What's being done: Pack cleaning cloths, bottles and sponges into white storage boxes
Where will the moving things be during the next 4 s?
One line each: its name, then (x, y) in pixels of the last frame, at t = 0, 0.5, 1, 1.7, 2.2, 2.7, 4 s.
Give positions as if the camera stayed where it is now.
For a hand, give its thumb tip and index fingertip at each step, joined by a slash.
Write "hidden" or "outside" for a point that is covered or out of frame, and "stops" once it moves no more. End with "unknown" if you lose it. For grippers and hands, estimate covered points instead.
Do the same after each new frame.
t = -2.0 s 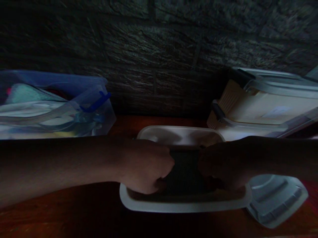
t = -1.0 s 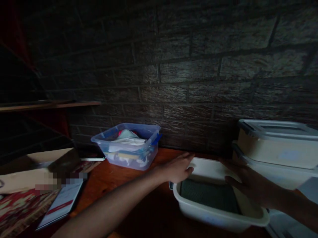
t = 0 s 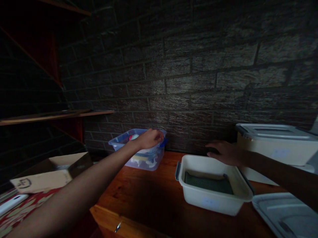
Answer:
white cotton glove: (140, 144) (140, 144) (142, 146) (147, 125) (147, 130) (156, 116) (213, 139)
white cotton glove: hidden hidden hidden (148, 133) (152, 136) (162, 123) (193, 150)
yellow and green sponge: hidden hidden hidden (139, 138) (149, 143) (152, 158) (152, 158)
left hand: (162, 138)/(164, 141) (139, 144)/(142, 140) (136, 150)/(139, 145) (144, 130)/(148, 126) (149, 143)/(151, 138) (156, 137)/(155, 135) (205, 129)/(201, 133)
right hand: (208, 152)/(204, 147) (154, 138)/(155, 137) (141, 146)/(143, 145) (146, 129)/(149, 128) (148, 129)/(150, 128) (156, 120)/(157, 120) (216, 131)/(214, 137)

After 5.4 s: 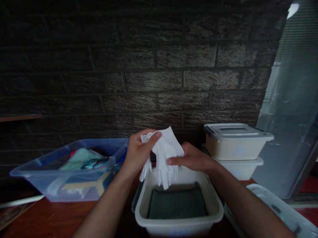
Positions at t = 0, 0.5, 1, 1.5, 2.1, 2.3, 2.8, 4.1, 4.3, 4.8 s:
white cotton glove: (167, 153) (160, 145) (167, 152) (161, 140) (175, 168) (180, 154) (193, 142) (195, 143) (192, 150) (187, 148)
white cotton glove: (146, 165) (140, 161) (147, 167) (141, 161) (149, 175) (149, 180) (151, 182) (145, 180) (144, 179) (143, 183)
left hand: (161, 134)/(160, 137) (148, 128)/(147, 129) (163, 135)/(162, 138) (145, 127)/(145, 128) (175, 144)/(171, 148) (179, 154)/(179, 149) (184, 165)/(180, 165) (177, 167)/(173, 165) (178, 164)/(178, 154) (179, 161)/(178, 161)
right hand: (170, 164)/(169, 164) (181, 169)/(181, 172) (177, 165)/(168, 151) (176, 176)/(176, 174) (173, 153)/(173, 155) (179, 142)/(176, 144) (197, 128)/(196, 132) (200, 125)/(198, 132) (192, 130)/(189, 139) (191, 128)/(192, 139)

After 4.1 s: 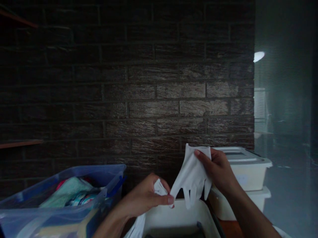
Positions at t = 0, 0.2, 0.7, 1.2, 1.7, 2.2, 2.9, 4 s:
white cotton glove: (193, 173) (190, 181) (185, 179) (180, 181) (186, 185) (176, 184) (181, 184) (177, 183)
white cotton glove: (139, 222) (138, 221) (137, 227) (141, 218) (146, 210) (145, 212) (152, 216) (145, 199)
left hand: (175, 204)/(171, 200) (176, 200)/(176, 186) (177, 196)/(176, 195) (173, 186)/(168, 186) (168, 187)/(171, 182) (167, 167)/(168, 173) (173, 170)/(172, 169) (160, 163)/(159, 166)
right hand: (196, 153)/(195, 160) (189, 159)/(187, 168) (187, 157)/(190, 168) (183, 162)/(185, 171) (185, 162)/(186, 173) (181, 164)/(181, 175) (183, 161)/(182, 172) (185, 159)/(190, 173)

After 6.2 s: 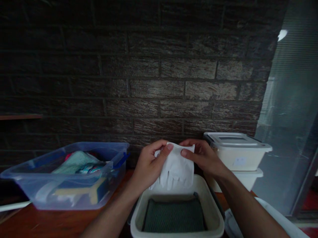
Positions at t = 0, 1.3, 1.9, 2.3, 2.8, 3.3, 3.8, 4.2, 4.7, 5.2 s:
white cotton glove: (178, 167) (190, 162) (193, 159) (170, 159) (162, 157) (162, 155) (164, 156) (172, 167) (182, 166) (181, 180)
white cotton glove: (155, 182) (159, 191) (151, 187) (151, 177) (146, 171) (146, 172) (148, 175) (151, 178) (150, 177) (142, 186)
left hand: (172, 146)/(173, 153) (188, 171)/(187, 161) (180, 169)/(181, 157) (171, 146)/(171, 146) (159, 139)/(158, 141) (160, 140)/(159, 141) (163, 144)/(162, 144) (173, 151)/(172, 151) (172, 149)/(171, 152) (182, 164)/(178, 168)
right hand: (182, 150)/(181, 153) (191, 138)/(188, 146) (193, 138)/(191, 147) (173, 168)/(168, 157) (174, 184)/(175, 180) (182, 182)/(178, 181) (185, 177)/(182, 171) (181, 154)/(179, 159) (186, 151)/(187, 157) (184, 166)/(190, 171)

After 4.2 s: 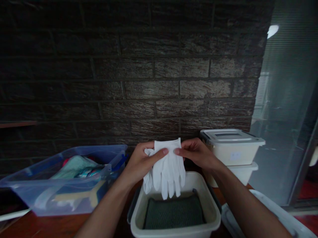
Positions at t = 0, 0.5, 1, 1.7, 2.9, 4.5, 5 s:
white cotton glove: (168, 166) (178, 164) (179, 178) (164, 166) (180, 208) (181, 215) (181, 214)
white cotton glove: (148, 178) (148, 177) (139, 186) (114, 185) (127, 219) hidden hidden
left hand: (169, 151)/(168, 150) (168, 149)/(167, 151) (178, 163)/(174, 167) (158, 148)/(152, 153) (164, 203)/(166, 203) unknown
right hand: (177, 153)/(175, 157) (181, 150)/(183, 156) (180, 164)/(186, 168) (175, 173)/(172, 170) (186, 205)/(186, 201) (192, 210)/(194, 212) (193, 212)/(194, 207)

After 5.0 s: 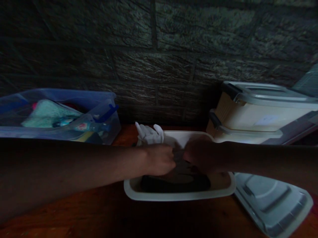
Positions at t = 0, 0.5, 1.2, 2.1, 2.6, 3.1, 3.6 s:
white cotton glove: hidden (180, 148) (184, 130) (183, 120) (188, 118) (190, 122) (197, 122)
right hand: (192, 167)/(194, 164) (191, 155)/(196, 160) (187, 87)/(184, 104) (210, 73)/(200, 94) (215, 67)/(198, 100) (212, 72)/(203, 102) (221, 67)/(208, 100)

